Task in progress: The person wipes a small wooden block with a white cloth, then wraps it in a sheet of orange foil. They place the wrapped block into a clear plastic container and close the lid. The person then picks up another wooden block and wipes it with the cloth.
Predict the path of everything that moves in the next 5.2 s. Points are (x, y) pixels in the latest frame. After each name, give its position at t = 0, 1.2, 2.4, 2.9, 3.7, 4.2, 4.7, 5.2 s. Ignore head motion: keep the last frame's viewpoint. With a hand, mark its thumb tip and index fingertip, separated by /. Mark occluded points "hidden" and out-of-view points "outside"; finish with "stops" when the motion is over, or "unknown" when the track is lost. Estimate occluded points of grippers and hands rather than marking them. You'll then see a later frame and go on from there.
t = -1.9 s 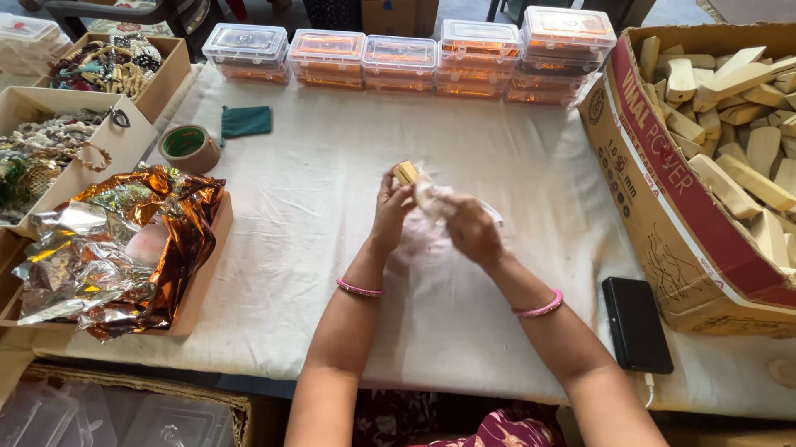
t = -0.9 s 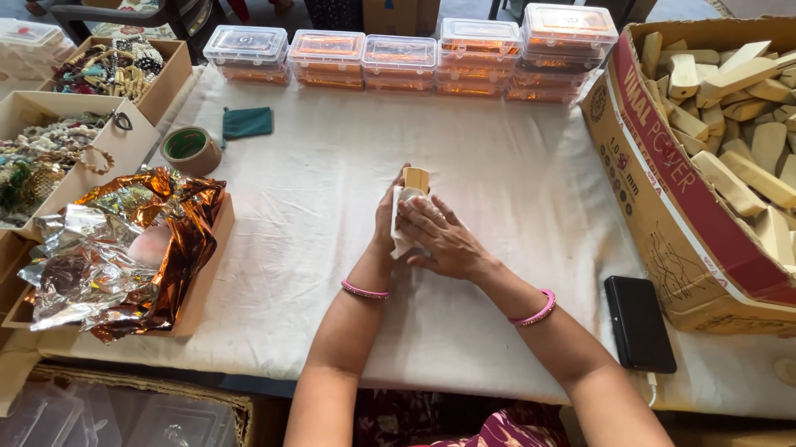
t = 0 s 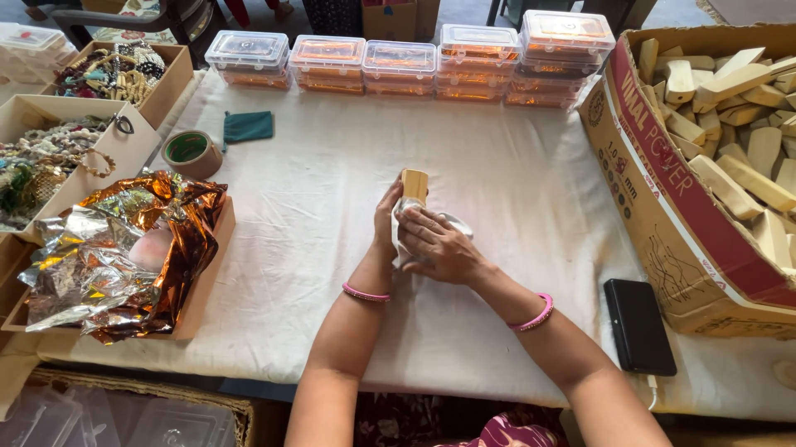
small wooden block: (414, 190) (420, 192) (442, 203) (418, 193) (439, 225) (430, 221) (435, 192) (424, 197)
white cloth: (423, 221) (413, 221) (469, 182) (443, 207) (457, 190) (438, 197) (420, 222) (418, 231)
left hand: (397, 186)/(408, 171) (402, 188)/(419, 180) (447, 212)/(438, 174) (428, 196)/(406, 173) (439, 203)/(453, 205) (429, 198)/(446, 190) (415, 192)/(436, 188) (408, 192)/(433, 188)
right hand: (404, 268)/(398, 230) (417, 235)/(406, 228) (475, 197)/(471, 174) (454, 214)/(448, 209) (455, 201)/(463, 181) (438, 225)/(450, 185) (429, 231)/(421, 223) (424, 242)/(420, 238)

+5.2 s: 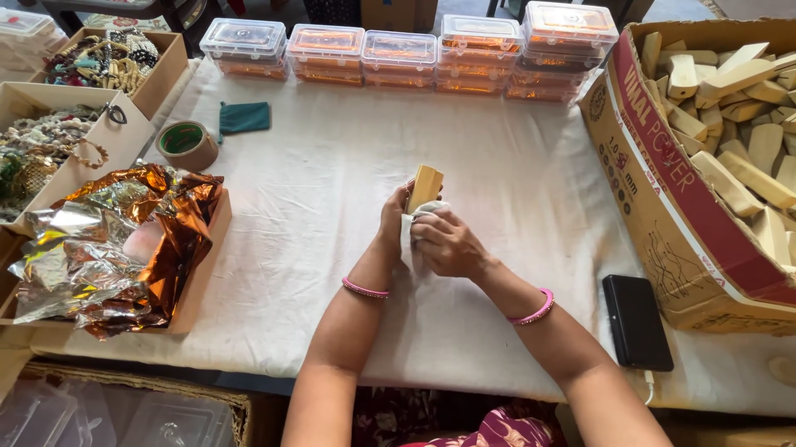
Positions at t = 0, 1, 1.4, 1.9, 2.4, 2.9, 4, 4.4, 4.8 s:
small wooden block: (425, 190) (426, 185) (427, 183) (434, 180) (428, 183) (422, 186) (441, 178) (433, 186) (446, 203)
white cloth: (419, 225) (447, 184) (424, 215) (421, 208) (441, 193) (441, 200) (429, 201) (435, 201) (472, 183)
left hand: (409, 185)/(434, 181) (423, 182)/(438, 197) (407, 178)/(427, 171) (415, 181)/(440, 183) (447, 217)/(430, 160) (416, 175)/(413, 161) (419, 186)/(439, 176) (416, 180)/(433, 165) (450, 200)/(453, 176)
right hand: (425, 236)/(421, 232) (440, 210)/(439, 194) (434, 225)/(431, 216) (428, 231)/(426, 220) (444, 210)/(444, 193) (446, 218)/(448, 206) (427, 231)/(424, 215) (444, 221)/(444, 218) (481, 182)/(477, 173)

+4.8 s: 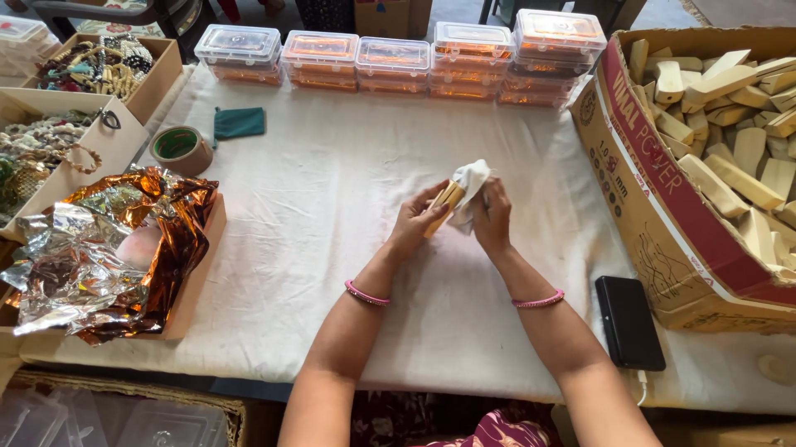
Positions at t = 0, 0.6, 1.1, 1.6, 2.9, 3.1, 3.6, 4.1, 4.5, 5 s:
small wooden block: (443, 209) (438, 208) (437, 206) (438, 204) (436, 202) (436, 205) (419, 214) (421, 189) (422, 189) (420, 221)
white cloth: (469, 189) (461, 201) (459, 202) (462, 201) (460, 201) (460, 202) (434, 194) (415, 219) (417, 221) (440, 190)
left hand: (447, 206)/(450, 182) (450, 214)/(452, 190) (448, 214)/(451, 187) (449, 211)/(451, 188) (440, 204)/(444, 182) (443, 208)/(446, 184) (402, 181)/(430, 181) (386, 179)/(421, 172) (403, 184)/(422, 174) (403, 181)/(439, 187)
right hand: (477, 189)/(473, 180) (468, 200)/(465, 189) (468, 201)/(464, 188) (473, 199)/(465, 188) (477, 202)/(468, 191) (476, 200)/(468, 189) (436, 223)/(430, 210) (414, 250)/(414, 241) (419, 248)/(419, 238) (433, 216)/(435, 204)

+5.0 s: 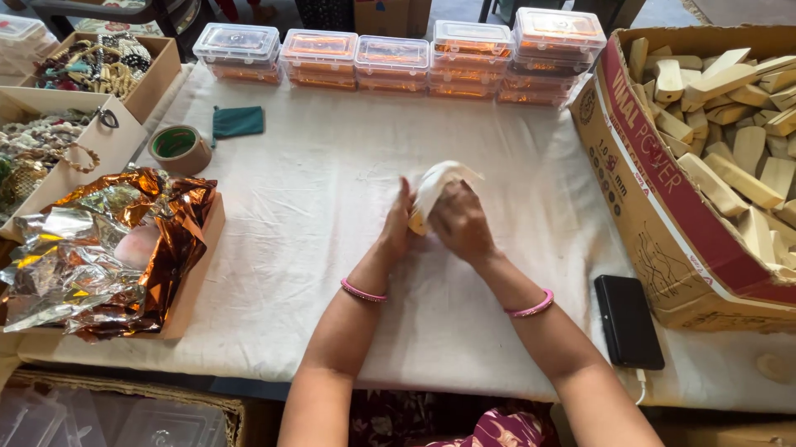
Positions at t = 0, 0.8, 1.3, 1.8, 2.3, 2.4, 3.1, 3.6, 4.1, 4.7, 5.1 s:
small wooden block: (419, 220) (422, 190) (409, 184) (419, 203) (419, 203) (416, 204) (421, 203) (422, 202) (422, 203) (441, 172) (419, 209)
white cloth: (439, 189) (439, 204) (417, 217) (482, 179) (490, 183) stops
orange and silver foil sheet: hidden hidden hidden hidden hidden hidden (76, 263) (59, 240) (265, 162) (415, 174) (399, 192)
left hand: (402, 179)/(438, 185) (420, 187)/(410, 168) (396, 188)/(403, 164) (429, 218)/(408, 174) (419, 217)/(412, 174) (411, 223)/(413, 180) (55, 256)/(20, 270) (14, 194)/(5, 209) (293, 174)/(293, 165) (423, 210)/(431, 204) (447, 239)/(445, 236)
right hand: (432, 215)/(434, 202) (437, 221)/(441, 210) (424, 247)/(410, 235) (478, 197)/(487, 168) (428, 216)/(430, 197) (430, 214)/(430, 196) (433, 218)/(438, 198) (436, 217)/(438, 196) (434, 218)/(439, 196) (452, 193)/(461, 178) (437, 226)/(439, 206)

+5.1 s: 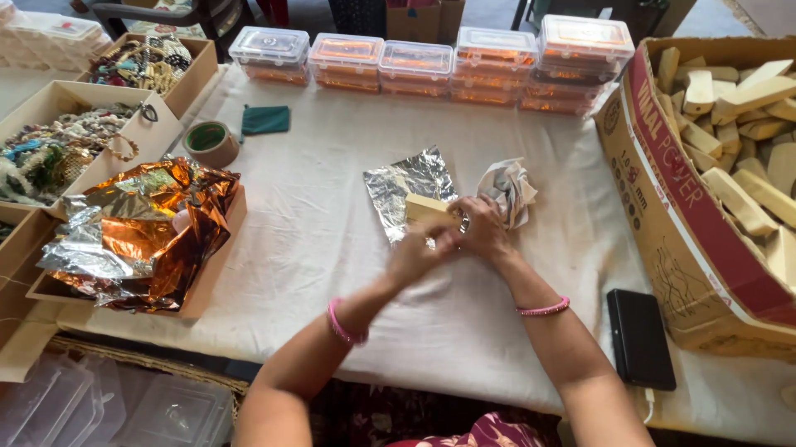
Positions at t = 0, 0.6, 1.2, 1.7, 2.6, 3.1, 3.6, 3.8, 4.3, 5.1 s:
small wooden block: (432, 211) (430, 224) (421, 229) (426, 226) (429, 220) (432, 219) hidden hidden hidden hidden
orange and silver foil sheet: (412, 192) (425, 201) (425, 199) (425, 196) (426, 194) (425, 196) (423, 195) (424, 195) (418, 197) (425, 213)
left hand: (456, 242)/(455, 239) (415, 249)/(414, 192) (411, 245)/(417, 220) (413, 239)/(419, 219) (417, 220)/(418, 215) (418, 219)/(419, 217) (423, 221)/(419, 216) (422, 218)/(417, 214) (419, 213)/(414, 217) (425, 240)/(423, 220)
right hand: (449, 229)/(451, 209) (448, 239)/(450, 218) (437, 252)/(436, 245) (438, 245)/(437, 243) (442, 227)/(449, 222) (446, 220)/(453, 222) (444, 220)/(452, 222) (444, 219)/(450, 220) (435, 219)/(440, 208) (432, 235)/(436, 220)

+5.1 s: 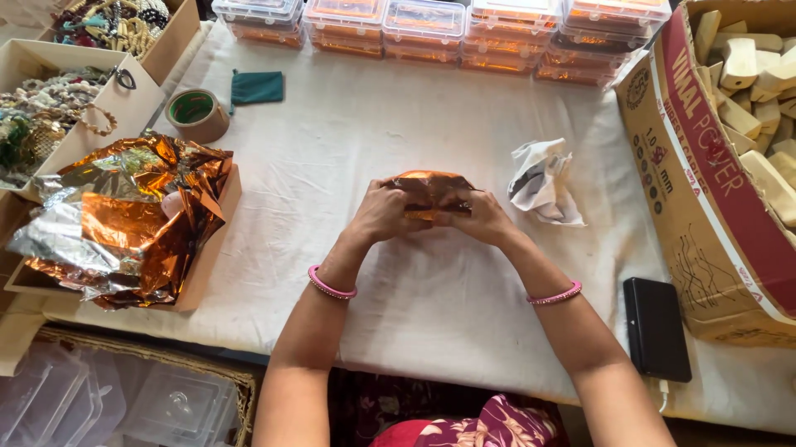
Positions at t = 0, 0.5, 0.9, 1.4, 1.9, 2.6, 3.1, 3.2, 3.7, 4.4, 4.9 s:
left hand: (430, 224)/(429, 202) (429, 213)/(424, 198) (428, 195)/(416, 162) (425, 187)/(416, 178) (417, 184)/(418, 168) (421, 186)/(419, 188) (420, 187)/(417, 188) (416, 187)/(414, 186) (414, 184)/(409, 170) (416, 198)/(423, 174) (429, 210)/(427, 193)
right hand: (437, 218)/(442, 202) (448, 207)/(449, 192) (437, 213)/(430, 192) (436, 202)/(431, 186) (434, 208)/(425, 183) (441, 174)/(448, 166) (438, 191)/(431, 164) (441, 191)/(433, 164) (446, 190)/(437, 175) (464, 187)/(461, 180) (428, 221)/(424, 175)

